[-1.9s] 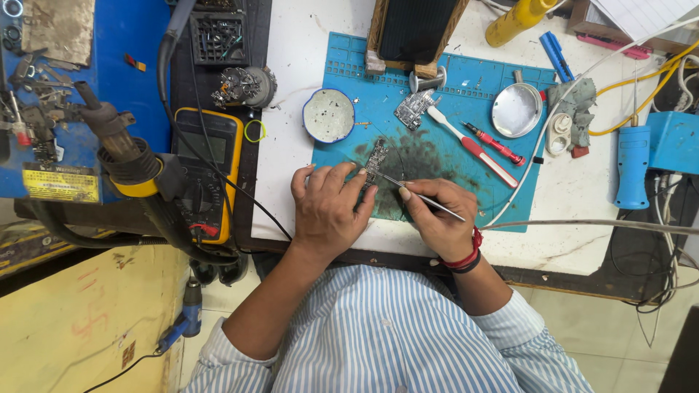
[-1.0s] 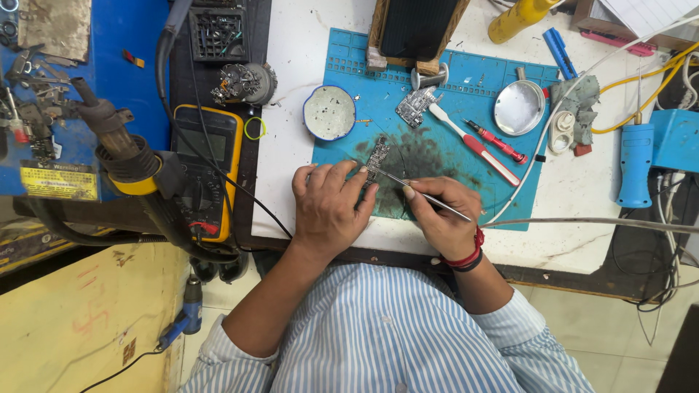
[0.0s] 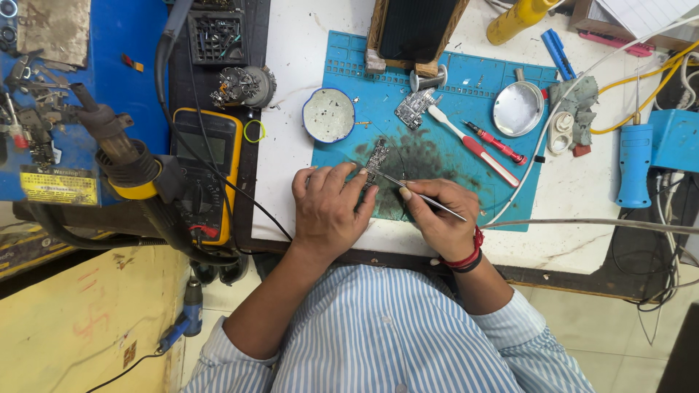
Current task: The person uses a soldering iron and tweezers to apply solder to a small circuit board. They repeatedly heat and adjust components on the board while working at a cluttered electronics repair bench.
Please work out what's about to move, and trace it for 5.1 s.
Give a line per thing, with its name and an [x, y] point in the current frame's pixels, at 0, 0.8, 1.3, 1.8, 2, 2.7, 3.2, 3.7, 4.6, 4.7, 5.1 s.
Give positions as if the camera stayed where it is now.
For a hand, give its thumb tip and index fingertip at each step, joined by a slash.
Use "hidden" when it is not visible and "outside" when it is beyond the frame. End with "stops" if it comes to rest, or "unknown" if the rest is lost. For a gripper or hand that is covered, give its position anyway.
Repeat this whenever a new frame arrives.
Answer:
metal tweezers: [424, 196] [421, 200] [418, 203] [416, 204] [416, 205] [412, 204] [416, 202] [413, 197] [403, 203] [400, 203] [396, 199]
left hand: [374, 191]/[363, 173] [371, 187]/[360, 169] [370, 187]/[360, 170] [370, 186]/[361, 170] [370, 186]/[360, 169] [370, 186]/[360, 168] [370, 185]/[360, 168] [370, 185]/[361, 167] [371, 184]/[361, 167] [371, 182]/[361, 166] [371, 174]/[362, 157]
right hand: [406, 192]/[411, 184] [408, 198]/[410, 187] [409, 204]/[407, 192] [409, 205]/[406, 192] [407, 205]/[405, 193] [403, 204]/[400, 192] [407, 202]/[405, 191] [406, 198]/[405, 186] [399, 208]/[397, 196] [397, 209]/[394, 196] [392, 205]/[388, 191]

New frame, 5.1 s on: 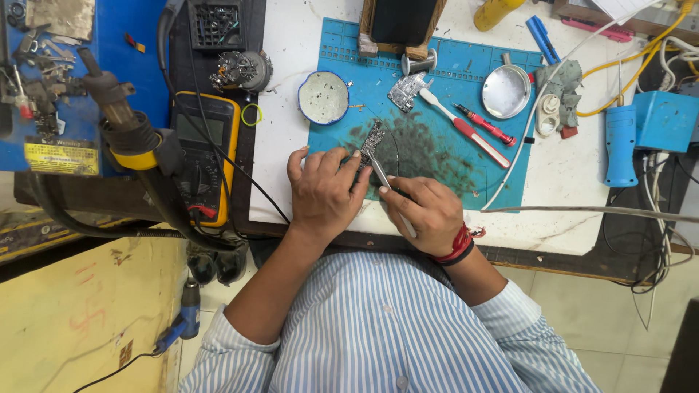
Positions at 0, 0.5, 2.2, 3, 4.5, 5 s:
metal tweezers: [392, 195] [404, 178] [243, 305] [314, 168] [326, 174] [326, 174]
dark-handled soldering iron: [175, 5] [175, 5] hidden [454, 182] [421, 197] [423, 197]
left hand: [367, 172]/[358, 156] [362, 176]/[345, 151] [292, 267]/[277, 255] [348, 162]/[345, 157] [355, 168]/[350, 164] [355, 167]/[349, 164]
right hand: [388, 201]/[384, 188] [398, 184]/[400, 172] unknown

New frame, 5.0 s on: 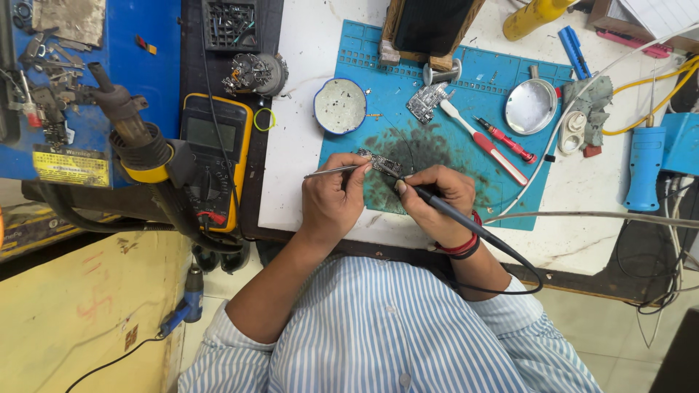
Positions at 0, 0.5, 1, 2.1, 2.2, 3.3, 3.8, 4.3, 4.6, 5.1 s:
dark-handled soldering iron: [438, 203] [438, 203] [438, 203] [420, 212] [417, 213] [436, 205] stops
right hand: [403, 182]/[411, 180] [404, 183]/[411, 182] [403, 183]/[410, 181] [393, 185]/[397, 170] [391, 189]/[394, 173] [404, 184]/[411, 184] stops

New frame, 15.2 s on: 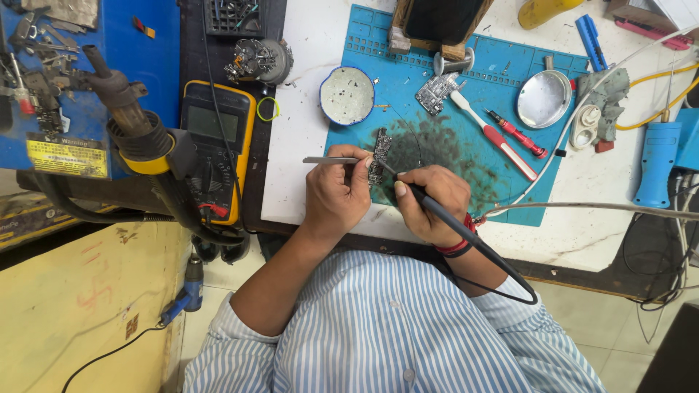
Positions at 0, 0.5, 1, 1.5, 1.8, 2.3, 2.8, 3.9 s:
dark-handled soldering iron: [431, 204] [431, 205] [431, 204] [430, 205] [431, 206] [421, 194] [406, 187] [437, 203]
right hand: [400, 181]/[406, 179] [400, 182]/[405, 180] [400, 181]/[406, 179] [400, 181]/[407, 179] [401, 182]/[406, 181] [392, 170]/[402, 152] [388, 174]/[395, 148] [409, 178]/[413, 180]

